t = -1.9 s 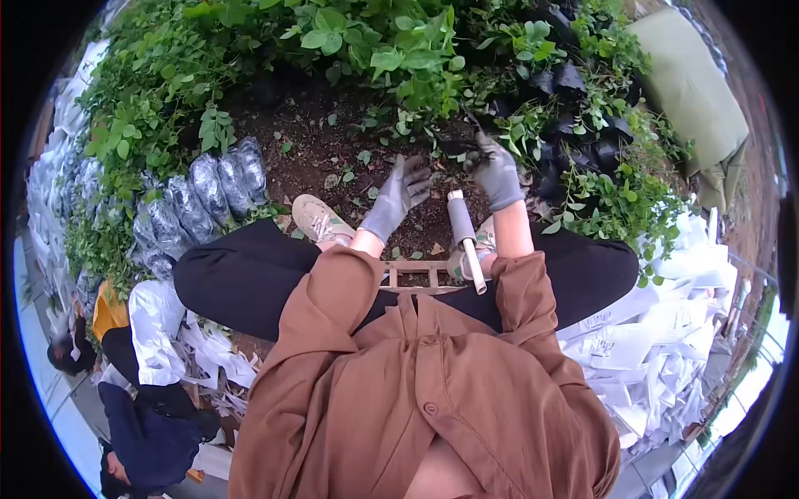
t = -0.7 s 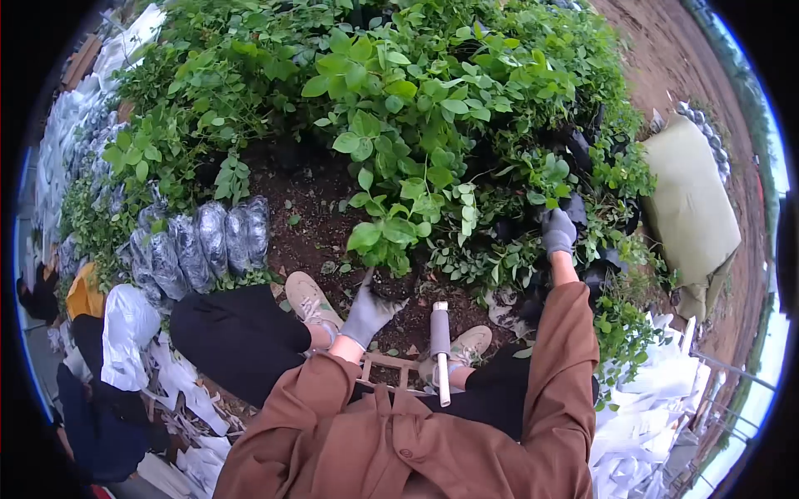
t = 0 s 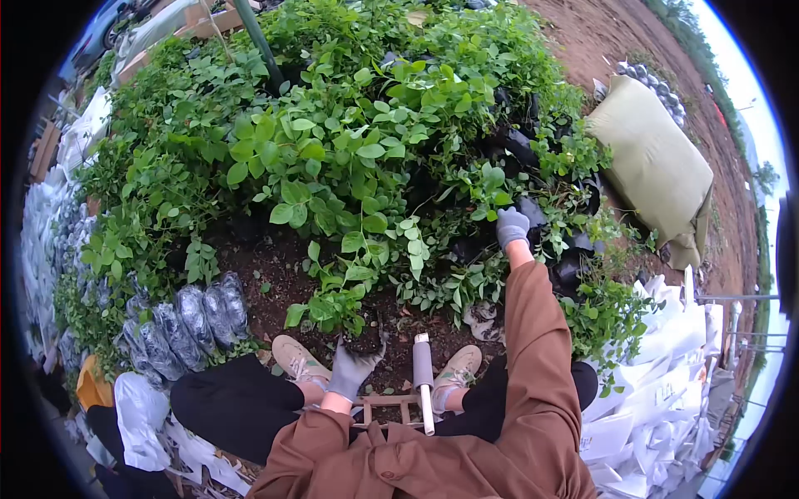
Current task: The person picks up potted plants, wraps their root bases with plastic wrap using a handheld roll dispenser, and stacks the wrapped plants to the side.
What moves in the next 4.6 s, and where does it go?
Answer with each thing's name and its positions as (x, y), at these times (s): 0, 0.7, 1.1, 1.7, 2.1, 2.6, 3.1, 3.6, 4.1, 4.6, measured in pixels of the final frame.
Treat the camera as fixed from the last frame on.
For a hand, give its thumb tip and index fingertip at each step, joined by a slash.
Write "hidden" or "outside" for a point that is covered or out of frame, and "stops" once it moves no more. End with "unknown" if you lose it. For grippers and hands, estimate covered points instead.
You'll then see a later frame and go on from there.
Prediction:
plastic wrap roll dispenser: (423, 366) (423, 366) (423, 366) (423, 366) (420, 365) (382, 315) (410, 349) (422, 357) (377, 314) (383, 301)
small potted seedling: (352, 328) (358, 330) (353, 336) (325, 349) (323, 335) (323, 321) (327, 322) (322, 330) (326, 325) (322, 332)
broad-leaved potted seedling: (502, 212) (459, 310) (414, 343) (364, 328) (342, 326) (334, 307) (336, 308) (328, 317) (340, 321) (332, 327)
left hand: (346, 329)/(367, 321) (339, 334)/(357, 324) (342, 335)/(354, 326) (335, 356)/(352, 335) (332, 334)/(350, 323) (330, 314)/(338, 308) (327, 323)/(334, 321) (320, 324)/(329, 322) (329, 322)/(342, 314) (335, 336)/(346, 319)
right hand: (503, 218)/(502, 215) (457, 344)/(452, 331) (399, 358)/(395, 347) (369, 346)/(374, 330) (409, 353)/(434, 345) (388, 373)/(365, 380) (398, 396)/(430, 357) (428, 390)/(439, 381) (378, 403)/(377, 403) (381, 378)/(380, 360)

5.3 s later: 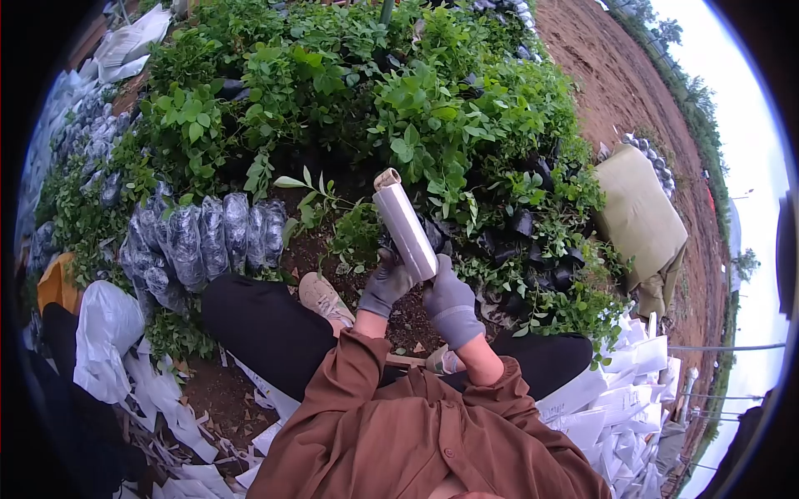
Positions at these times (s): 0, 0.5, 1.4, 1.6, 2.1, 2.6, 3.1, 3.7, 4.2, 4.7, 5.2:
plastic wrap roll dispenser: (406, 231) (398, 226) (448, 225) (445, 230) (413, 263) (414, 268) (414, 267) (412, 272) (437, 273) (560, 227) (557, 279)
small potted seedling: (378, 243) (370, 239) (384, 243) (383, 250) (381, 271) (381, 275) (378, 274) (373, 279) (422, 236) (415, 256) (389, 237)
broad-leaved potted seedling: (424, 236) (416, 228) (406, 237) (405, 249) (389, 274) (390, 284) (392, 278) (386, 291) (451, 233) (440, 259) (413, 250)
left hand: (379, 252)/(417, 235) (380, 252)/(408, 232) (392, 243)/(398, 240) (397, 250)/(400, 250) (393, 275)/(379, 273) (403, 285)/(397, 284) (391, 275)/(381, 283) (391, 275)/(392, 279) (420, 236)/(423, 234) (404, 276)/(413, 251) (373, 216)/(398, 224)
right hand: (428, 282)/(440, 258) (427, 281)/(436, 260) (454, 275)/(462, 257) (445, 282)/(442, 269) (420, 292)/(421, 284) (421, 297)/(424, 288) (425, 299)/(432, 284) (426, 302)/(431, 287) (453, 281)/(452, 264) (534, 262)/(554, 243) (531, 298)/(562, 280)

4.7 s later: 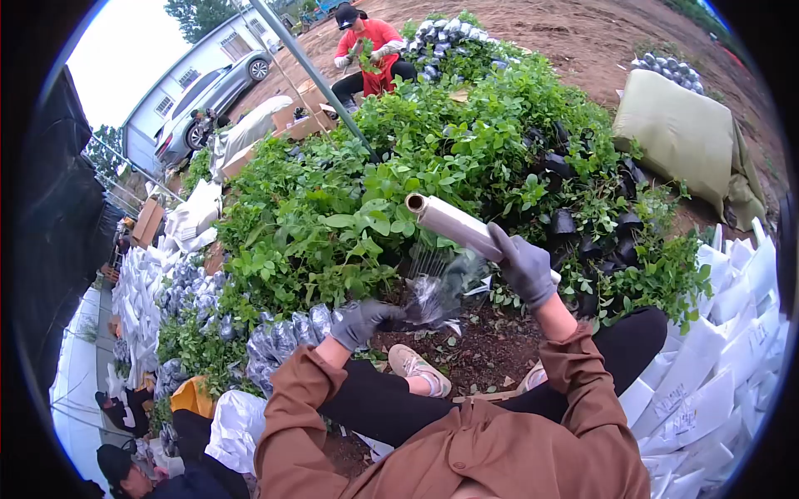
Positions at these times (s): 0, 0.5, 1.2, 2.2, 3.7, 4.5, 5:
plastic wrap roll dispenser: (459, 228) (472, 271) (438, 236) (428, 280) (439, 243) (435, 257) (446, 248)
small potted seedling: (406, 302) (377, 296) (399, 316) (427, 310) (450, 288) (439, 298) (404, 302)
broad-leaved potted seedling: (428, 297) (401, 298) (427, 317) (435, 318) (469, 308) (444, 321) (417, 316)
left hand: (398, 318)/(406, 299) (355, 287)/(384, 285) (388, 316)/(402, 307) (407, 293)/(415, 283) (453, 289)/(451, 285) (438, 305)/(419, 288) (393, 302)/(396, 292)
right hand: (494, 263)/(486, 240) (493, 296)/(503, 267) (470, 286)/(468, 253) (466, 314)/(467, 273) (481, 263)/(462, 237) (460, 307)/(471, 275) (471, 296)/(469, 262)

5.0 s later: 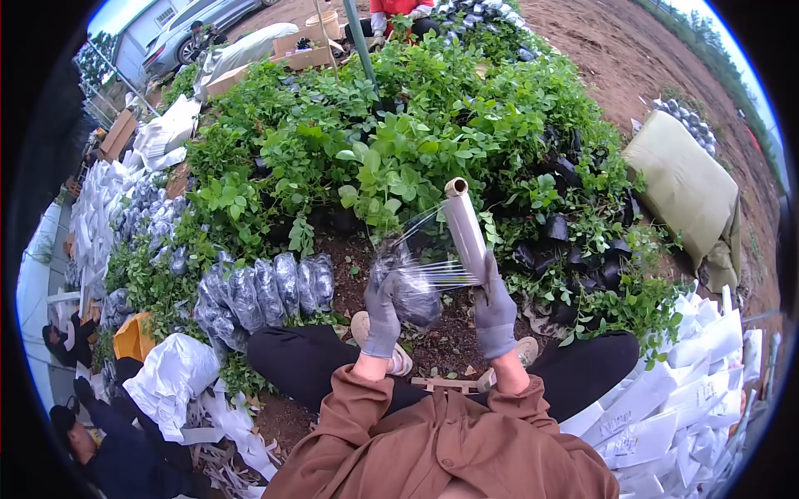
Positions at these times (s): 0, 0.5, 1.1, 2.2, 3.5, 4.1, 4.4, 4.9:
plastic wrap roll dispenser: (466, 232) (399, 261) (417, 272) (459, 311) (484, 318) (476, 341) stops
small potted seedling: (402, 281) (422, 314) (404, 307) (203, 356) hidden hidden hidden hidden
broad-leaved potted seedling: (415, 299) (418, 342) (414, 336) (194, 343) hidden hidden hidden hidden
sparse potted seedling: hidden hidden hidden hidden (528, 246) (523, 234) (506, 252) (436, 288)
left hand: (391, 278)/(393, 266) (397, 293)/(429, 302) (415, 308)/(405, 294) (200, 377)/(202, 362) (455, 312)/(461, 312) (454, 326)/(457, 329) (456, 323)/(458, 326) (427, 307)/(418, 299)
right hand: (479, 290)/(491, 255) (427, 317)/(434, 286) (417, 296)/(435, 270) (459, 330)/(472, 328) (486, 339)/(508, 333) (521, 252)/(528, 243) (504, 278)/(513, 264) (449, 314)/(446, 291)

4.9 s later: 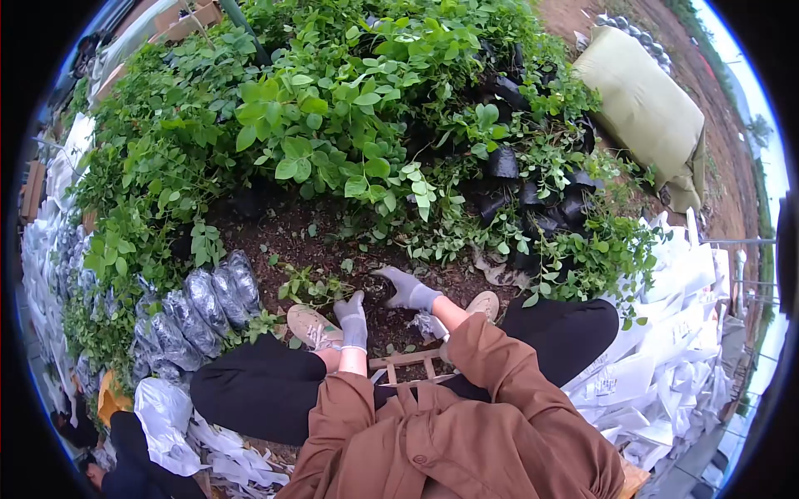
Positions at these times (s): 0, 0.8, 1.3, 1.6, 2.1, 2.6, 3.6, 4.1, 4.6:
sparse potted seedling: (362, 289) (323, 303) (277, 333) (290, 326) (320, 298) (334, 300) (337, 310) (339, 305) (349, 303)
leafy potted seedling: hidden (475, 212) (394, 247) (390, 259) (362, 262) (363, 278) (363, 274) (365, 274) (370, 272)
left hand: (362, 292)/(349, 282) (342, 299)/(330, 301) (317, 302)/(301, 304) (334, 306)/(319, 300) (349, 292)/(340, 286) (356, 300)/(351, 302) (296, 313)/(299, 313) (287, 304)/(292, 291) (290, 324)/(285, 287)
right hand: (388, 301)/(379, 273) (479, 202)/(480, 201) (381, 265)/(379, 260) (379, 270)/(376, 263) (370, 271)/(362, 261) (363, 317)/(367, 274) (359, 308)/(372, 278) (360, 305)/(372, 277) (363, 303)/(368, 268)

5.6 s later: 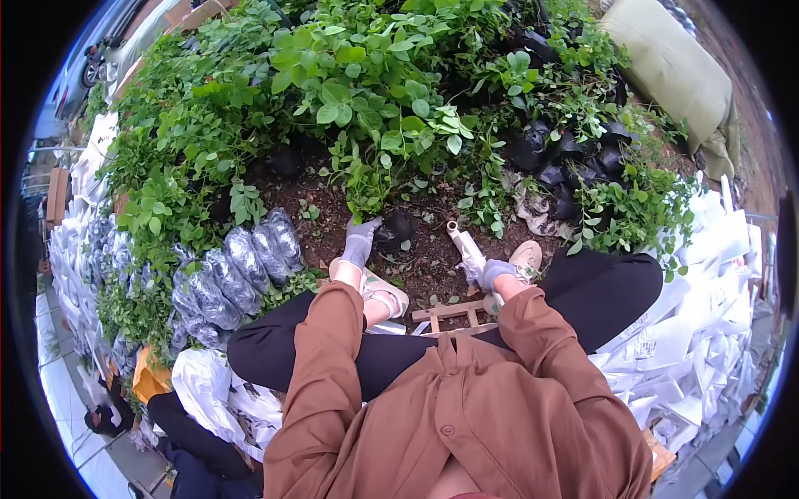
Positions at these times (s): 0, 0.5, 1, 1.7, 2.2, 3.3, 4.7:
plastic wrap roll dispenser: (471, 253) (390, 221) (388, 205) (420, 188) (470, 166) hidden hidden
sparse potted seedling: (378, 227) (382, 219) (382, 216) (392, 218) (340, 212) (347, 257) (299, 270)
leafy potted seedling: (390, 220) (395, 220) (390, 217) (400, 217) (363, 200) (395, 248) (321, 272)
left hand: (381, 218)/(375, 208) (380, 210)/(376, 208) (389, 215)/(395, 209) (405, 212)/(411, 214) (345, 214)/(354, 213) (330, 288)/(360, 243) (344, 284)/(332, 244)
right hand: (480, 282)/(487, 274) (431, 253)/(431, 231) (420, 240)/(432, 217) (434, 239)/(439, 211) (476, 181)/(478, 149) (433, 252)/(419, 233) (526, 276)/(585, 249)

